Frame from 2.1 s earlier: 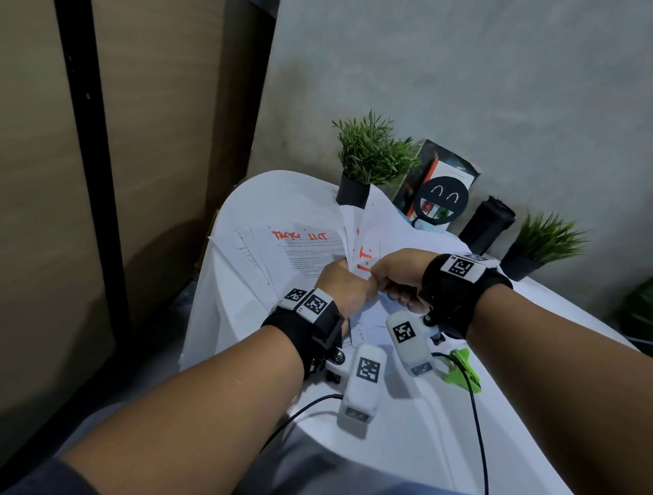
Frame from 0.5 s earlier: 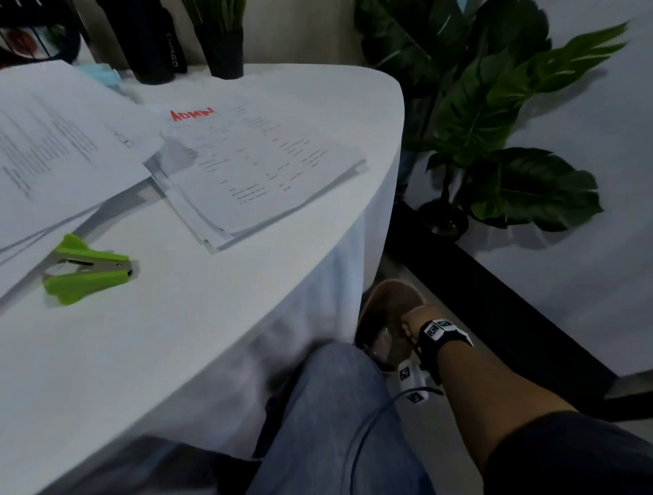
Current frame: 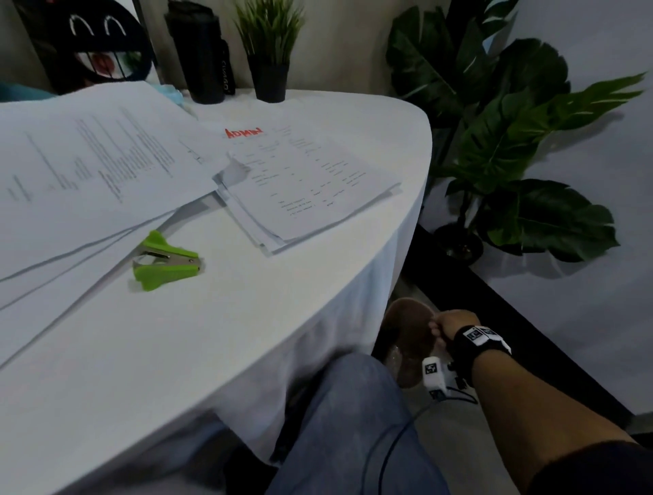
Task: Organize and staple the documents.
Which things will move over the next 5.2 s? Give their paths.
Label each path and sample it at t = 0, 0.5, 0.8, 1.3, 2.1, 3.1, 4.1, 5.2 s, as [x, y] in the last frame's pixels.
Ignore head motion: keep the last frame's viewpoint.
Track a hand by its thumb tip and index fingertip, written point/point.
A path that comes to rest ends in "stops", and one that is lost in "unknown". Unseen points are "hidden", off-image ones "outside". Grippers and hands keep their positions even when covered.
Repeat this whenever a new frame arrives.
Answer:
paper stack marked I.T.: hidden [7, 182] outside outside outside outside outside outside
green staple remover: [165, 261] [165, 261] [165, 261] [165, 261] [160, 255] outside [145, 226] [218, 264]

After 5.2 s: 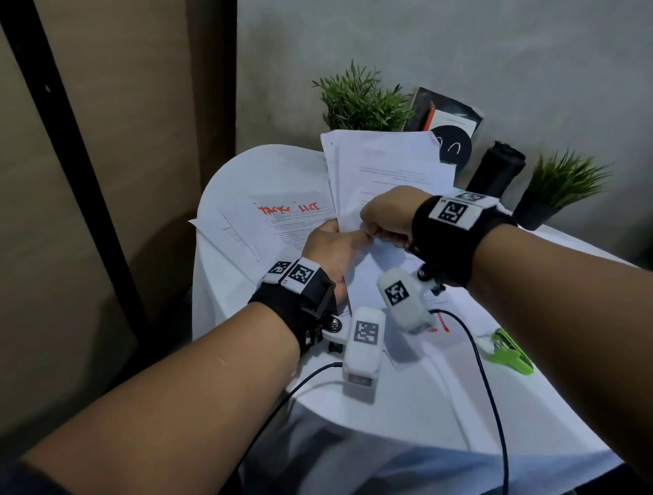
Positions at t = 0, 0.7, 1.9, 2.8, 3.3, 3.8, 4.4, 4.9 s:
paper stack marked I.T.: [386, 194] [395, 197] [391, 201] hidden hidden hidden [445, 171] [465, 126]
right hand: [373, 228]/[378, 232] [385, 241]/[387, 241] [380, 243]/[380, 243] unknown

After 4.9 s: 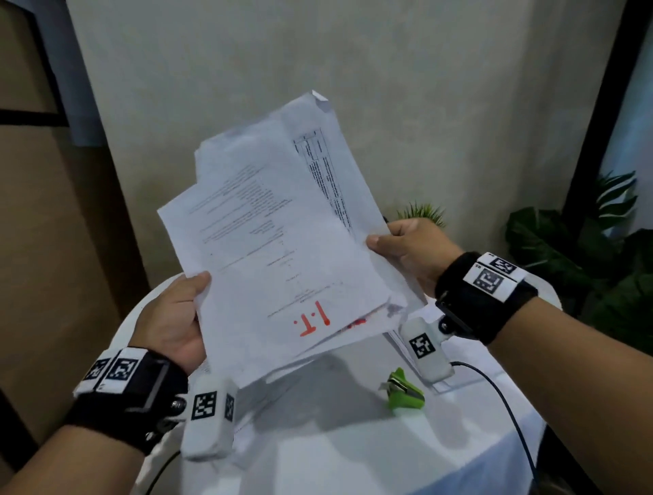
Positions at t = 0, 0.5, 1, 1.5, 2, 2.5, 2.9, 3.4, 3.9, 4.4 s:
paper stack marked I.T.: [286, 245] [294, 254] [281, 269] [278, 273] [233, 224] [272, 252] [263, 270] [266, 294] [261, 251] [203, 211]
left hand: [212, 275]/[234, 263] [235, 260]/[239, 256] [218, 268]/[209, 276] [219, 298]/[227, 295] [212, 269]/[217, 274] [178, 267]/[174, 250] [198, 298]/[187, 271] [191, 299]/[185, 282] [249, 204]/[237, 201] [181, 190]/[169, 196]
right hand: [368, 242]/[367, 251] [360, 210]/[353, 230] [322, 271]/[325, 258] [318, 292]/[320, 272] [327, 284]/[331, 272] [354, 243]/[355, 232] [339, 266]/[340, 251] [344, 270]/[346, 266] [289, 202]/[288, 207] [309, 316]/[335, 315]

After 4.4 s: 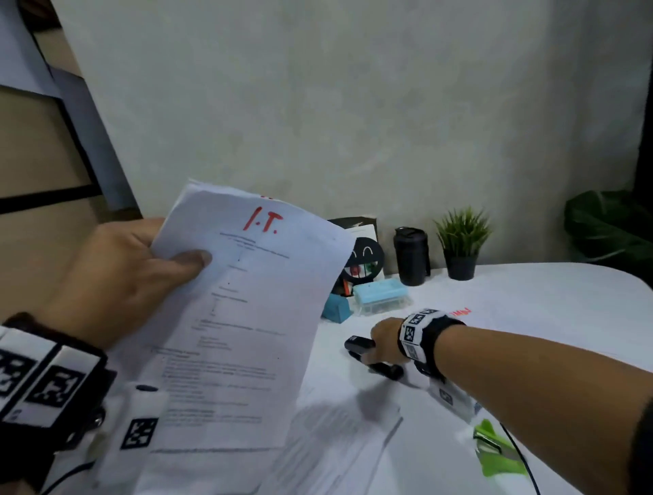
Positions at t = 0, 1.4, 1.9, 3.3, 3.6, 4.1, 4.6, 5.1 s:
paper stack marked I.T.: [230, 327] [238, 422] [219, 374] [384, 457] stops
paper stack marked TASK LIST: [332, 439] [332, 439] hidden [324, 479] [326, 471] [305, 372] [269, 308] [284, 330]
green staple remover: [497, 450] [497, 450] [497, 450] [474, 449] [480, 417] [461, 349] [400, 341] [409, 353]
black stapler: [372, 357] [359, 235] [388, 366] [384, 380] stops
left hand: [206, 255]/[195, 264] [246, 282]/[237, 295] [197, 293]/[198, 279] [349, 421]/[360, 391] [345, 424]/[368, 387] [281, 292]/[283, 277] [207, 233]/[193, 219] [239, 247]/[220, 212]
right hand: [360, 359]/[388, 353] [352, 217]/[346, 243] [354, 346]/[374, 334] [468, 483]/[460, 444] [453, 436]/[448, 406] [437, 326]/[422, 324] [363, 325]/[365, 329] [358, 338]/[376, 337]

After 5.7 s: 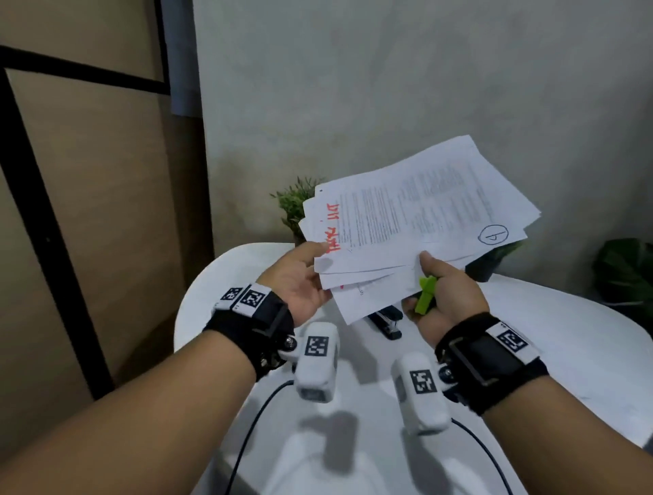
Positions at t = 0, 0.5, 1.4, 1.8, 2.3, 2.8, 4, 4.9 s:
paper stack marked TASK LIST: [408, 219] [327, 285] [320, 281] [322, 280] [322, 283] [331, 290] [311, 273] [305, 277]
green staple remover: [425, 294] [420, 304] [328, 314] [327, 316] [333, 319] [400, 378] [420, 383] [420, 383]
left hand: [332, 249]/[338, 247] [305, 312]/[311, 303] [311, 322]/[312, 309] [308, 322]/[310, 313] [315, 334]/[316, 318] [309, 320]/[302, 306] [309, 322]/[311, 320] [299, 319]/[304, 317]
right hand: [413, 258]/[415, 263] [400, 300]/[405, 290] [313, 328]/[320, 306] [310, 328]/[319, 312] [318, 335]/[326, 318] [400, 392]/[398, 370] [319, 320]/[317, 319] [318, 310]/[316, 315]

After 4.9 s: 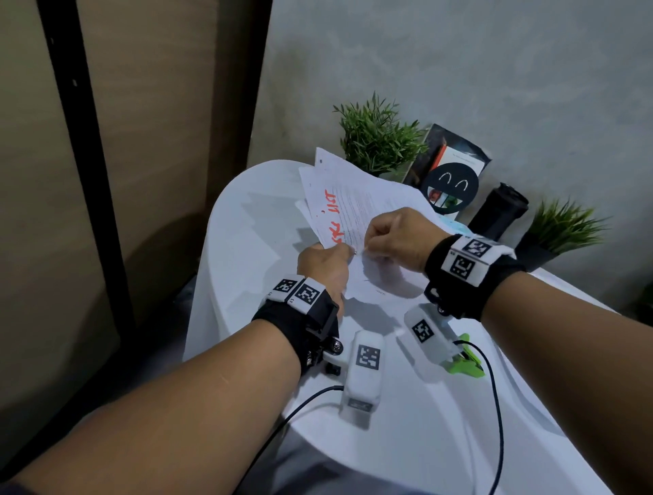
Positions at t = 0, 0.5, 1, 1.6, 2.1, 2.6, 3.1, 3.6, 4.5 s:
paper stack marked TASK LIST: [367, 209] [389, 237] hidden hidden [434, 188] [480, 150] [373, 176] [371, 242] [360, 228]
green staple remover: [465, 359] [465, 359] [465, 359] [465, 359] [465, 359] [465, 359] [465, 359] [511, 295] [361, 256]
left hand: [349, 254]/[353, 253] [372, 254]/[365, 254] unknown
right hand: [373, 250]/[371, 255] [487, 241]/[490, 249] unknown

